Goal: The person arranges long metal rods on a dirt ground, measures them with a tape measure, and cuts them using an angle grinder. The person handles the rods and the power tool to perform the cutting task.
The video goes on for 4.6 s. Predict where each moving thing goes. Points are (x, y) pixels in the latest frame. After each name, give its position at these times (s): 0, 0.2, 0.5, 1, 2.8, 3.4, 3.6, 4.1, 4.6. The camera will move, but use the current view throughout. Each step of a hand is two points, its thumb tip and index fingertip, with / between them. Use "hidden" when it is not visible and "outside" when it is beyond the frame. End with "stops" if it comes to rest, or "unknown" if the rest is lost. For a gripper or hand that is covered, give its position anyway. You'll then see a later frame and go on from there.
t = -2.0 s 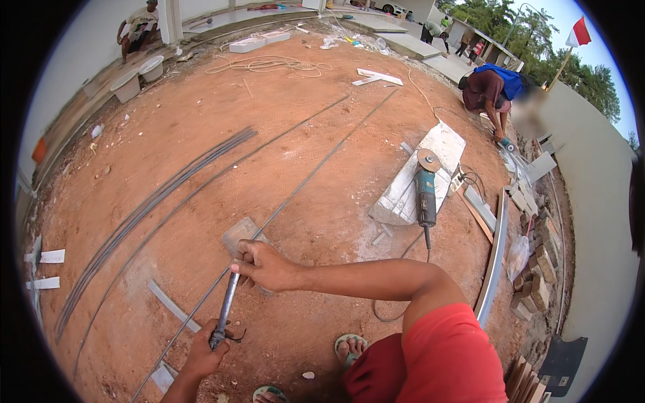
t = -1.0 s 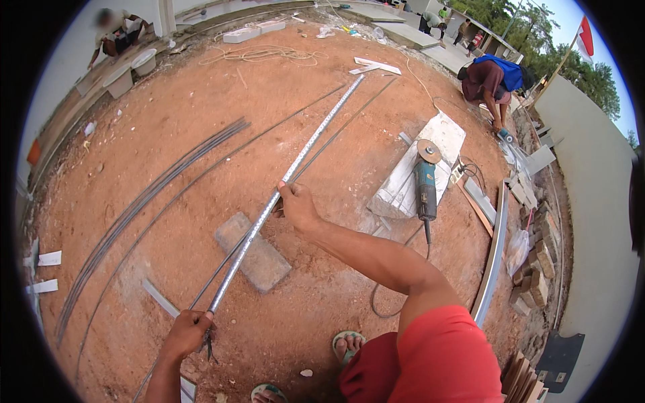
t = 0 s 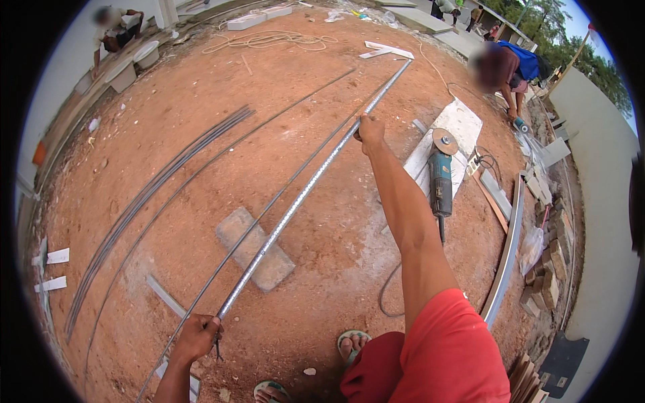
tape measure with silver blade: (216, 323) (214, 323) (210, 321) (171, 343) (148, 355) (161, 354) (153, 364) (153, 387) (167, 377)
long thin steel rod: (242, 239) (242, 239) (242, 239) (242, 239) (219, 252) (242, 249) stops
left hand: (216, 322)/(219, 334) (215, 323)/(216, 335) (211, 320)/(212, 334) (175, 340)/(174, 354) (147, 359)/(146, 360) (157, 360)/(154, 363) (150, 361)/(148, 364) (151, 389)/(153, 394) (166, 381)/(169, 386)
right hand: (363, 112)/(356, 120) (359, 114)/(354, 123) (355, 115)/(351, 125) (340, 124)/(341, 133) (274, 184)/(281, 179) (322, 161)/(324, 153) (326, 146)/(341, 127) (367, 146)/(362, 150) (382, 116)/(377, 117)

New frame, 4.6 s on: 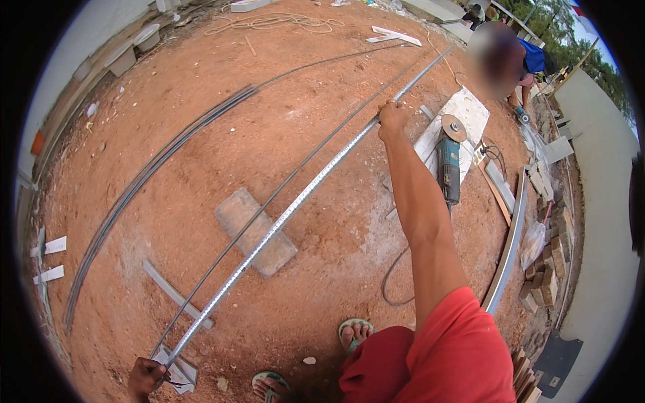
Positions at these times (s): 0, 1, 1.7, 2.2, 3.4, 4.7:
tape measure with silver blade: (163, 369) (162, 350) (158, 352) (157, 352) (165, 347) (157, 353)
long thin steel rod: (240, 236) (230, 250) (228, 254) (227, 255) (192, 316) (182, 319)
left hand: (162, 370)/(166, 376) (163, 355)/(166, 363) (158, 356)/(161, 363) (158, 355)/(160, 362) (165, 348)/(162, 349) (163, 347)/(158, 359)
right hand: (391, 99)/(386, 100) (368, 97)/(364, 97) (363, 101)/(360, 102) (364, 101)/(360, 106) (376, 93)/(373, 95) (247, 189)/(249, 187)

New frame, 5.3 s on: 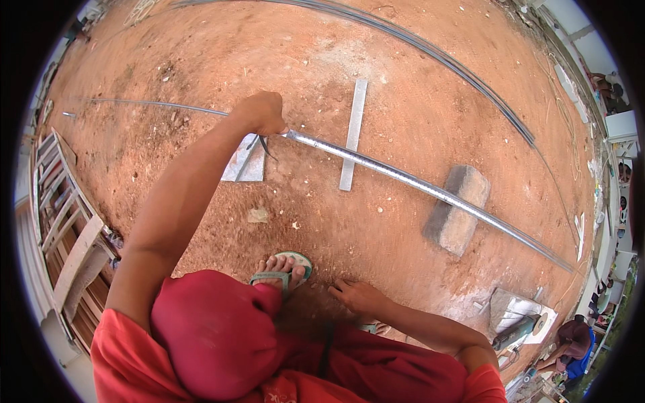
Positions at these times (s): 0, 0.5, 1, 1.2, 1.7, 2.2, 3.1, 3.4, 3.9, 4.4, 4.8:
tape measure with silver blade: (284, 133) (287, 137) (287, 139) (286, 139) (286, 140) (262, 139) (212, 162) (312, 188) (188, 155) (190, 100) (208, 120)
small white chalk stone: (348, 221) (356, 135) (337, 146) (336, 146) (339, 142) (323, 139) stops
left hand: (281, 130)/(268, 118) (280, 132)/(270, 124) (282, 137)/(268, 129) (280, 134)/(269, 132) (279, 134)/(270, 133) (262, 141)/(266, 131) (211, 171)/(211, 163) (304, 193)/(299, 184) (177, 156)/(166, 153) (169, 99)/(163, 99) (206, 130)/(198, 132)
right hand: (343, 302)/(335, 290) (357, 140)/(354, 132) (340, 147)/(333, 142) (340, 148)/(330, 141) (345, 145)/(337, 134) (415, 194)/(425, 170) (440, 236)/(441, 237) (389, 216)/(395, 214) (396, 230)/(400, 187) (465, 205)/(463, 208) (385, 167)/(386, 170)

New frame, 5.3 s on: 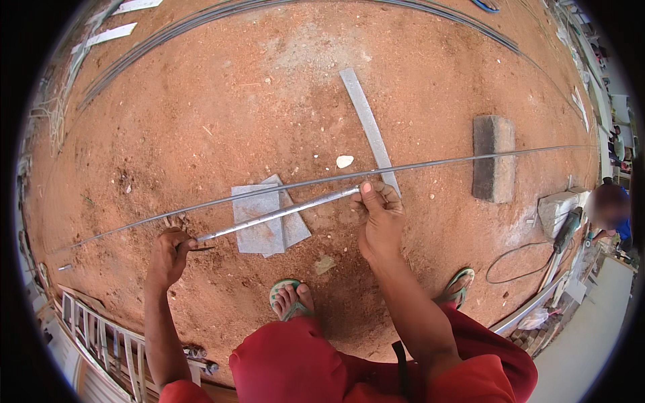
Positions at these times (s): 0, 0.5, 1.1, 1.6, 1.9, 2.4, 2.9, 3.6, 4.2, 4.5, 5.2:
tape measure with silver blade: (192, 241) (184, 225) (195, 217) (199, 211) (197, 209) (194, 211) (190, 212) (188, 210) (192, 210) (197, 214) (191, 211)
long thin steel rod: (328, 179) (328, 179) (269, 186) (277, 182) (281, 183) (286, 181) (293, 180) (296, 180) (299, 184) (298, 190) (319, 185)
left hand: (192, 245)/(187, 245) (186, 222)/(180, 223) (196, 212)/(186, 198) (200, 207)/(192, 205) (197, 210)/(187, 207) (198, 212)/(182, 197) (194, 210)/(184, 204) (194, 211)/(189, 208) (196, 209)/(189, 210) stops
right hand: (367, 189)/(371, 186) (378, 177)/(380, 173) (388, 170)/(389, 172) (390, 169)/(389, 169) (389, 169)/(388, 170) (387, 168)/(387, 171) (386, 168)/(387, 171) (384, 169)/(385, 171) (385, 172)/(388, 177) (365, 145)/(372, 141) (350, 166)/(350, 150)

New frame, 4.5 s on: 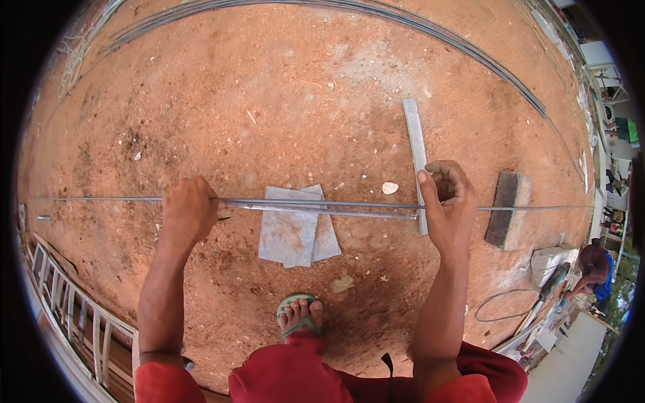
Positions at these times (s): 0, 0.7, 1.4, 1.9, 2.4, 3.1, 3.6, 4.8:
tape measure with silver blade: (219, 205) (213, 200) (223, 202) (225, 199) (222, 209) (349, 280) (286, 299) (403, 289)
long thin steel rod: (328, 204) (339, 204) (315, 191) (313, 181) (322, 188) (398, 178) stops
small white chalk stone: (390, 187) (386, 186) (322, 194) (319, 181) (328, 161) stops
left hand: (218, 202)/(207, 203) (216, 202)/(205, 198) (224, 199)/(207, 198) (224, 196)/(207, 197) (216, 205)/(210, 198) (360, 276)/(348, 283) (275, 274)/(263, 274) (366, 265)/(347, 273)
right hand: (425, 181)/(431, 178) (390, 193)/(394, 178) (312, 187)/(321, 182) (304, 188)/(321, 187) (321, 178)/(341, 146) (401, 273)/(388, 278) (593, 234)/(587, 244) (572, 226)/(568, 220)

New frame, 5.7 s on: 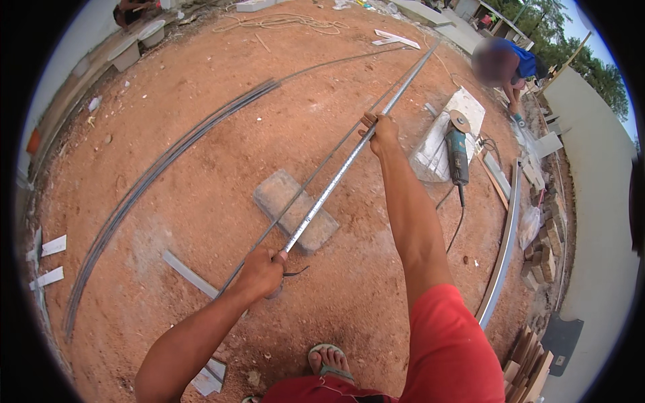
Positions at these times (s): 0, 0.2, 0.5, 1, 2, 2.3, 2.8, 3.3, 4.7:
tape measure with silver blade: (279, 264) (274, 259) (272, 258) (273, 257) (263, 264) (261, 265) (258, 267) (255, 270) (253, 261)
long thin steel rod: (268, 230) (266, 232) (266, 233) (266, 233) (264, 237) (264, 238) (263, 239) (262, 241) (267, 238)
left hand: (284, 253)/(279, 270) (282, 249)/(276, 267) (278, 249)/(273, 265) (277, 249)/(272, 266) (266, 256)/(263, 273) (265, 258)/(261, 275) (262, 260)/(257, 276) (258, 263)/(254, 279) (257, 255)/(252, 271)
right hand: (379, 114)/(376, 113) (376, 116)/(374, 115) (374, 119)/(373, 118) (371, 118)/(371, 117) (362, 121)/(359, 120) (362, 122)/(359, 120) (361, 124)/(357, 123) (359, 124)/(356, 123) (363, 121)/(359, 121)

